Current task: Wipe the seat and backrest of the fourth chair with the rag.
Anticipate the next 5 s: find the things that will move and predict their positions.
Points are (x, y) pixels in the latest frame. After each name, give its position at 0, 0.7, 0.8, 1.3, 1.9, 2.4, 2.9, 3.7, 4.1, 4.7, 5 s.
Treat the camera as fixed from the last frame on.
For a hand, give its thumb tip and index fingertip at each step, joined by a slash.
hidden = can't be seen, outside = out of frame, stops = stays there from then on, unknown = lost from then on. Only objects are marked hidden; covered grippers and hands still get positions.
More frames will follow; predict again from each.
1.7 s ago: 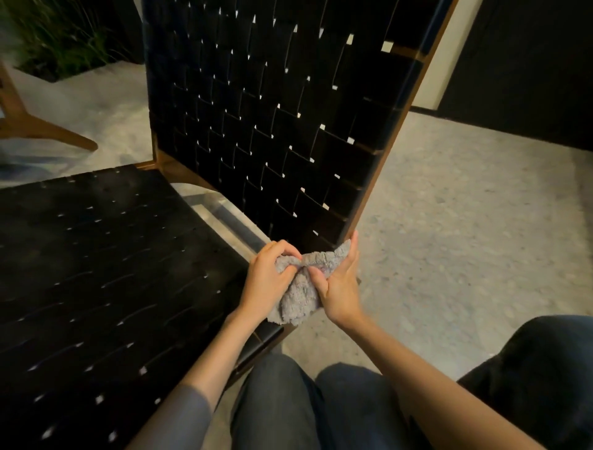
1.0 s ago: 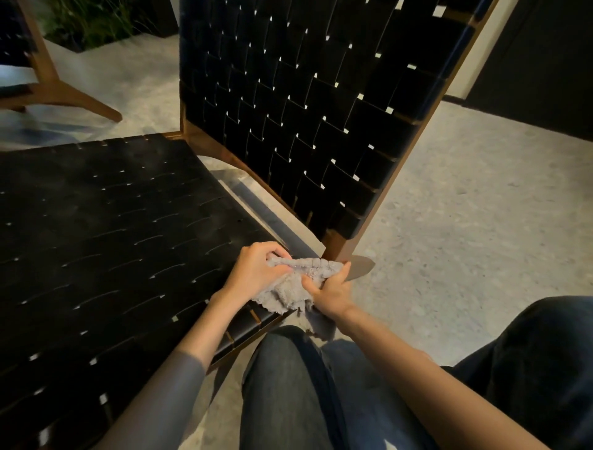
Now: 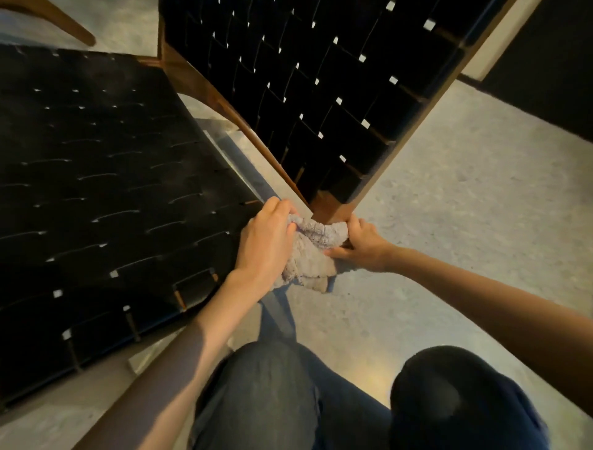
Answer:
gray textured rag: (313, 251) (344, 269) (340, 270) (343, 252) (331, 246) (352, 243) (336, 243) (351, 244) (340, 266) (251, 302) (192, 347)
left hand: (294, 216)/(295, 208) (321, 281)/(314, 280) (315, 273)/(310, 276) (311, 263)/(305, 261) (325, 250)/(322, 247) (350, 249)/(342, 250) (325, 250)/(319, 245) (347, 251)/(339, 249) (330, 266)/(331, 266) (225, 305)/(195, 314) (151, 346)/(115, 384)
right hand: (318, 250)/(338, 232) (351, 226)/(355, 222) (351, 220)/(351, 222) (358, 225)/(355, 220) (345, 245)/(333, 218) (350, 254)/(348, 223) (341, 243)/(339, 219) (351, 245)/(347, 231) (349, 266)/(358, 257) (267, 285)/(267, 264) (200, 324)/(190, 303)

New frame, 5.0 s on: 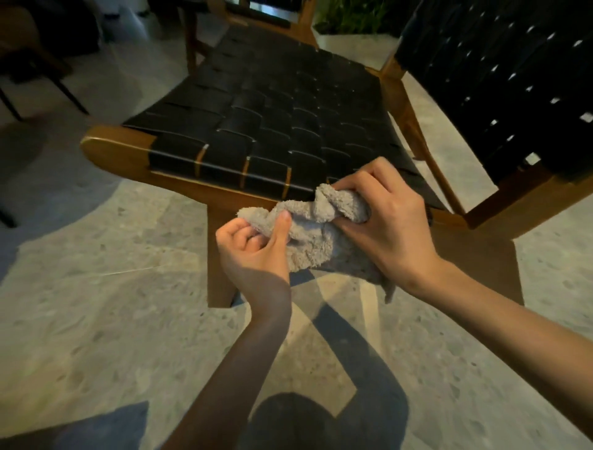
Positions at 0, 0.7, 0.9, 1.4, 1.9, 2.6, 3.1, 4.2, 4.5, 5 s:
gray textured rag: (313, 232) (142, 188) (132, 189) (218, 254) (228, 234) (224, 290) (221, 284) (222, 293) (218, 302) (218, 269)
left hand: (286, 210)/(250, 215) (98, 155)/(65, 156) (73, 137)/(49, 136) (195, 229)/(181, 220) (222, 229)/(220, 208) (216, 289)/(218, 273) (213, 283)/(215, 263) (212, 297)/(218, 283) (205, 301)/(211, 298) (183, 280)/(188, 290)
right hand: (331, 216)/(336, 188) (137, 158)/(158, 140) (131, 149)/(152, 132) (246, 253)/(268, 250) (233, 231)/(250, 216) (227, 293)/(231, 292) (223, 285)/(232, 269) (224, 297)/(229, 302) (225, 300)/(233, 305) (230, 282)/(238, 294)

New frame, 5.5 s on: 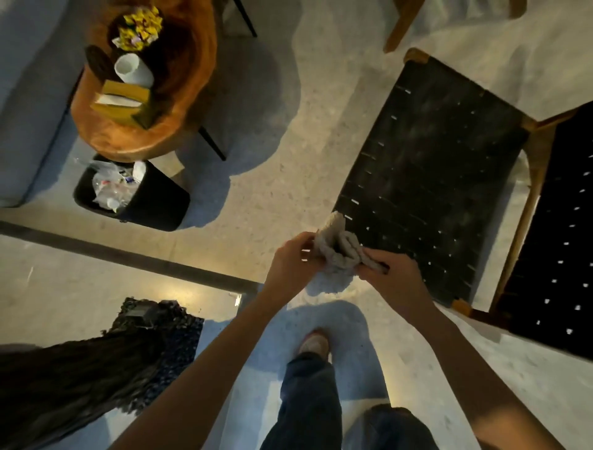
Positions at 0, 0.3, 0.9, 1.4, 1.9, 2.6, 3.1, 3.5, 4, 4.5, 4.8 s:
gray textured rag: (341, 250) (341, 189) (351, 103) (324, 59) (336, 63) (367, 128) (398, 112) (422, 99) (404, 114) (392, 118) (404, 123)
left hand: (325, 255)/(322, 239) (331, 192)/(331, 143) (308, 102)/(298, 86) (305, 46)/(309, 40) (335, 48)/(338, 49) (371, 118)/(368, 115) (404, 100)/(407, 94) (417, 96)/(429, 87) (398, 113)/(411, 105) (390, 120)/(394, 117) (396, 125)/(401, 121)
right hand: (353, 265)/(348, 253) (365, 199)/(363, 191) (389, 108)/(384, 113) (342, 78)/(349, 68) (337, 71)/(340, 78) (369, 130)/(367, 132) (400, 117)/(410, 113) (412, 109)/(429, 103) (388, 118)/(407, 109) (381, 125)/(396, 113) (397, 128)/(413, 121)

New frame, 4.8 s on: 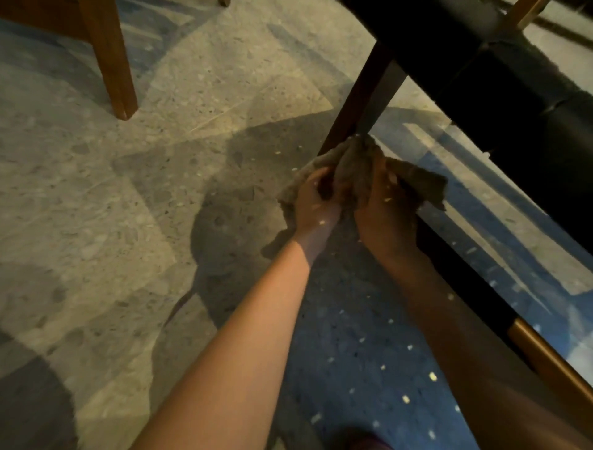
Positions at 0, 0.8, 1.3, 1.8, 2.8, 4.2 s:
gray textured rag: (359, 170) (441, 268) (572, 399) outside outside outside
left hand: (345, 187)/(336, 173) (451, 293)/(424, 258) outside/(565, 390) outside outside outside/(586, 417)
right hand: (361, 189)/(375, 151) (470, 322)/(491, 290) outside outside outside outside

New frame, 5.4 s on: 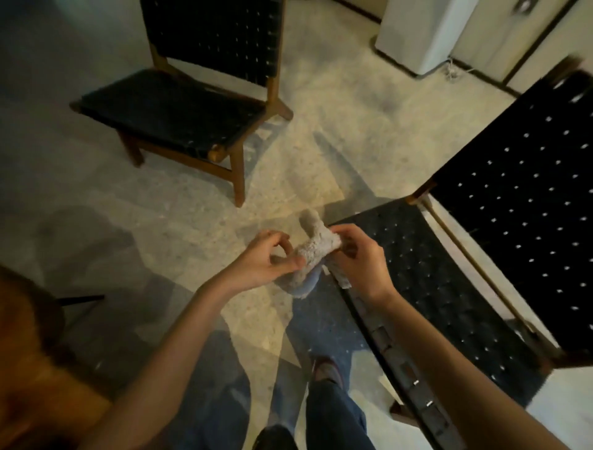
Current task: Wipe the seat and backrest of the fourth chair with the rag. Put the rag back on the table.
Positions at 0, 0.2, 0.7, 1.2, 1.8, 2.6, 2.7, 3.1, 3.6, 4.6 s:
gray textured rag: (317, 251) (329, 237) (207, 231) outside outside outside outside outside outside outside
left hand: (304, 257)/(294, 253) (289, 193)/(295, 180) (157, 220)/(158, 214) outside outside outside outside outside outside outside
right hand: (330, 254)/(325, 233) (365, 232)/(345, 214) (244, 210)/(216, 191) outside outside outside outside outside outside outside

